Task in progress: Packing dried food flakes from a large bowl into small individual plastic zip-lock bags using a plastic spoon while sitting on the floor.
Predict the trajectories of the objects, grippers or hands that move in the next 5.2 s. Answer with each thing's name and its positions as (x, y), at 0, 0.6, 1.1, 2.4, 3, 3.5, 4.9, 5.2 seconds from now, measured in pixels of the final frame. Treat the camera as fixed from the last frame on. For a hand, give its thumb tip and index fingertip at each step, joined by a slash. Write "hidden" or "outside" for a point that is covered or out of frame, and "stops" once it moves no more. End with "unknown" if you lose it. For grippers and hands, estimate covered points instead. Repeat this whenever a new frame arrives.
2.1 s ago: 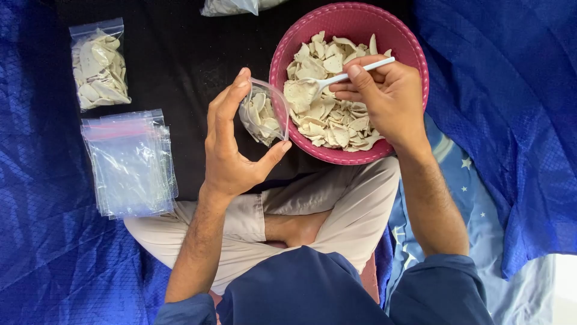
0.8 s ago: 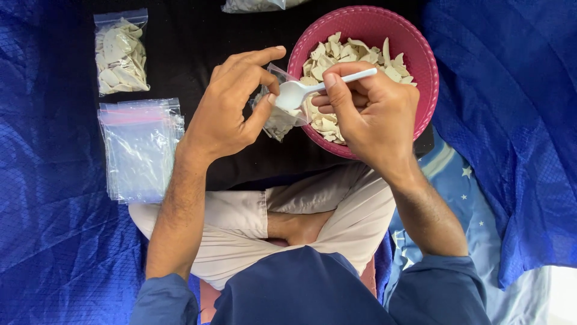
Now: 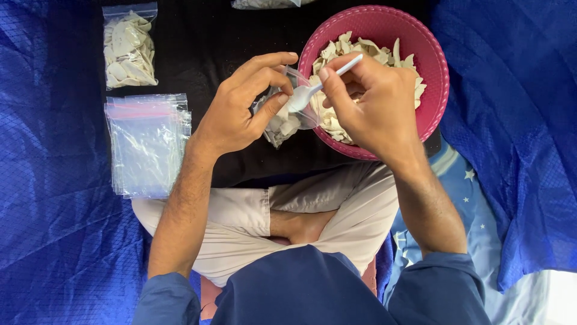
white plastic spoon: (321, 86) (321, 94) (379, 97) (367, 103) (349, 146) (383, 120) (390, 99) (374, 94)
clear zip-lock bag partly filled with flakes: (287, 113) (287, 115) (292, 108) (293, 114) (292, 114) (289, 114) (279, 113) (242, 106)
left hand: (287, 99)/(286, 95) (288, 100)/(289, 96) (307, 131)/(312, 96) (291, 111)/(293, 107) (292, 112)/(291, 107) (289, 115)/(288, 111) (284, 148)/(269, 87) (270, 143)/(249, 92)
right hand: (324, 74)/(327, 75) (329, 93)/(327, 85) (390, 93)/(389, 89) (382, 100)/(377, 96) (356, 162)/(356, 151) (411, 126)/(404, 119) (400, 97)/(402, 92) (386, 91)/(380, 92)

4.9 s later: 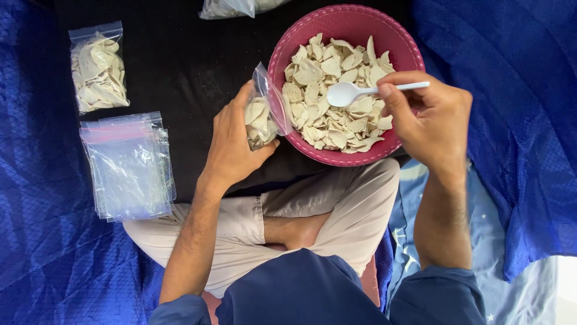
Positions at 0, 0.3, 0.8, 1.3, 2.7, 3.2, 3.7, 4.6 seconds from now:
white plastic spoon: (372, 90) (353, 86) (350, 80) (346, 92) (348, 72) (329, 90) (327, 88) (349, 91)
clear zip-lock bag partly filled with flakes: (263, 111) (223, 107) (213, 108) (230, 107) (242, 114) (245, 114) (249, 113) (234, 116)
left hand: (272, 146)/(250, 85) (256, 142)/(229, 92) (242, 118)/(217, 91) (257, 126)/(229, 90) (266, 136)/(239, 95) (270, 136)/(243, 95) (277, 140)/(245, 93) (261, 141)/(228, 88)
right hand: (382, 88)/(384, 82) (366, 83)/(359, 84) (367, 76)/(357, 76) (358, 84)/(351, 89) (362, 71)/(355, 69) (335, 87)/(329, 86) (335, 91)/(330, 82) (370, 89)/(361, 84)

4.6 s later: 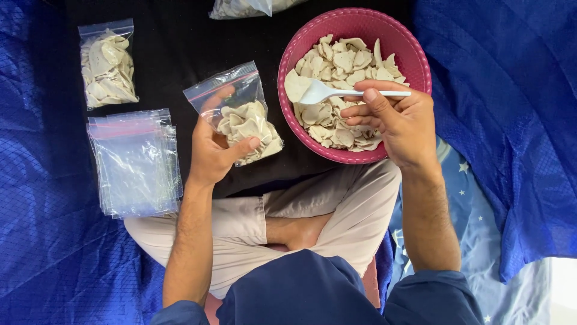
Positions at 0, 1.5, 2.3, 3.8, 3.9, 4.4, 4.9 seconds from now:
white plastic spoon: (350, 93) (364, 132) (398, 93) (362, 102) (367, 101) (362, 113) (332, 126)
clear zip-lock bag partly filled with flakes: (236, 116) (303, 152) (240, 105) (260, 120) stops
left hand: (263, 141)/(231, 89) (286, 183)/(311, 129) (258, 134)/(245, 98) (261, 143)/(268, 110) (262, 146)/(270, 112) stops
right hand: (370, 91)/(361, 86) (377, 142)/(369, 131) (408, 90)/(411, 86) (375, 93)/(372, 94) (380, 91)/(376, 92) (373, 113)/(373, 105) (336, 134)/(341, 120)

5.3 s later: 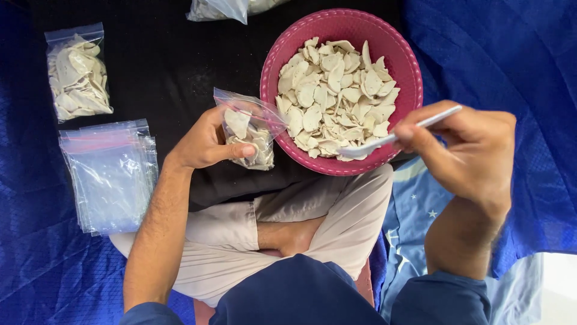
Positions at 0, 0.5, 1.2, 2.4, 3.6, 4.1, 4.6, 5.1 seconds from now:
white plastic spoon: (395, 136) (397, 88) (395, 86) (350, 87) (327, 109) (335, 101) (358, 97) (335, 91)
clear zip-lock bag partly filled with flakes: (249, 128) (250, 130) (249, 129) (254, 129) (246, 135) (256, 133) (262, 140) (264, 148)
left hand: (250, 155)/(257, 117) (250, 158)/(259, 117) (249, 159)/(258, 117) (253, 160)/(263, 117) (248, 168)/(259, 111) (254, 158)/(260, 115) (260, 174)/(271, 117) (257, 177)/(270, 113)
right hand: (397, 130)/(403, 121) (402, 79)/(408, 75) (406, 78)/(409, 76) (359, 86)/(357, 78) (335, 114)/(331, 105) (352, 91)/(343, 90) (386, 82)/(379, 83) (353, 85)/(350, 76)

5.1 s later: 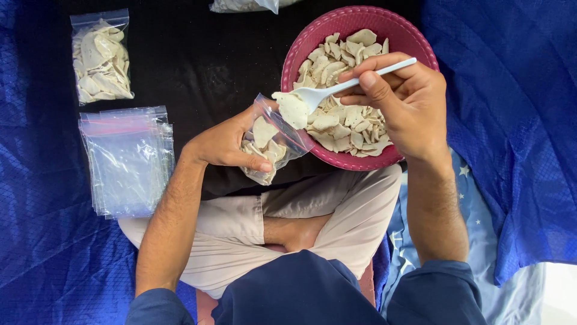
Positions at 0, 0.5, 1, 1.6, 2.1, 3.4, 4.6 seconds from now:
white plastic spoon: (346, 85) (314, 107) (311, 110) (395, 85) (348, 95) (351, 104) (329, 86)
clear zip-lock bag partly filled with flakes: (272, 142) (274, 139) (274, 135) (258, 126) (241, 118) (254, 122) (275, 134)
left hand: (264, 170)/(278, 108) (268, 168)/(285, 113) (271, 166)/(288, 114) (261, 142)/(272, 108) (249, 133)/(258, 94) (255, 140)/(268, 98) (255, 109)/(281, 106)
right hand: (364, 79)/(361, 71) (325, 105)/(320, 97) (317, 106)/(318, 98) (408, 76)/(413, 69) (354, 85)/(354, 87) (364, 101)/(362, 93) (340, 84)/(335, 72)

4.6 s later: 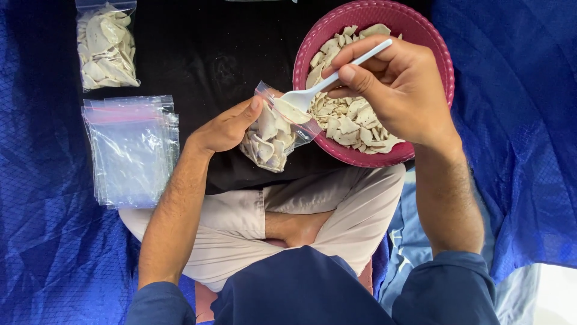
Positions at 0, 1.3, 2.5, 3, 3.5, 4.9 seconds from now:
white plastic spoon: (332, 79) (378, 77) (349, 95) (346, 92) (357, 84) (341, 118)
clear zip-lock bag partly filled with flakes: (275, 128) (248, 106) (255, 109) (258, 109) (261, 112) (267, 133)
left hand: (254, 102)/(280, 99) (254, 116)/(258, 84) (262, 131)/(266, 89) (264, 132)/(267, 89) (267, 138)/(272, 99) (269, 156)/(283, 122)
right hand: (343, 76)/(338, 63) (389, 71)/(393, 64) (363, 95)/(361, 90) (359, 88)/(354, 83) (380, 81)/(375, 71) (358, 123)/(350, 110)

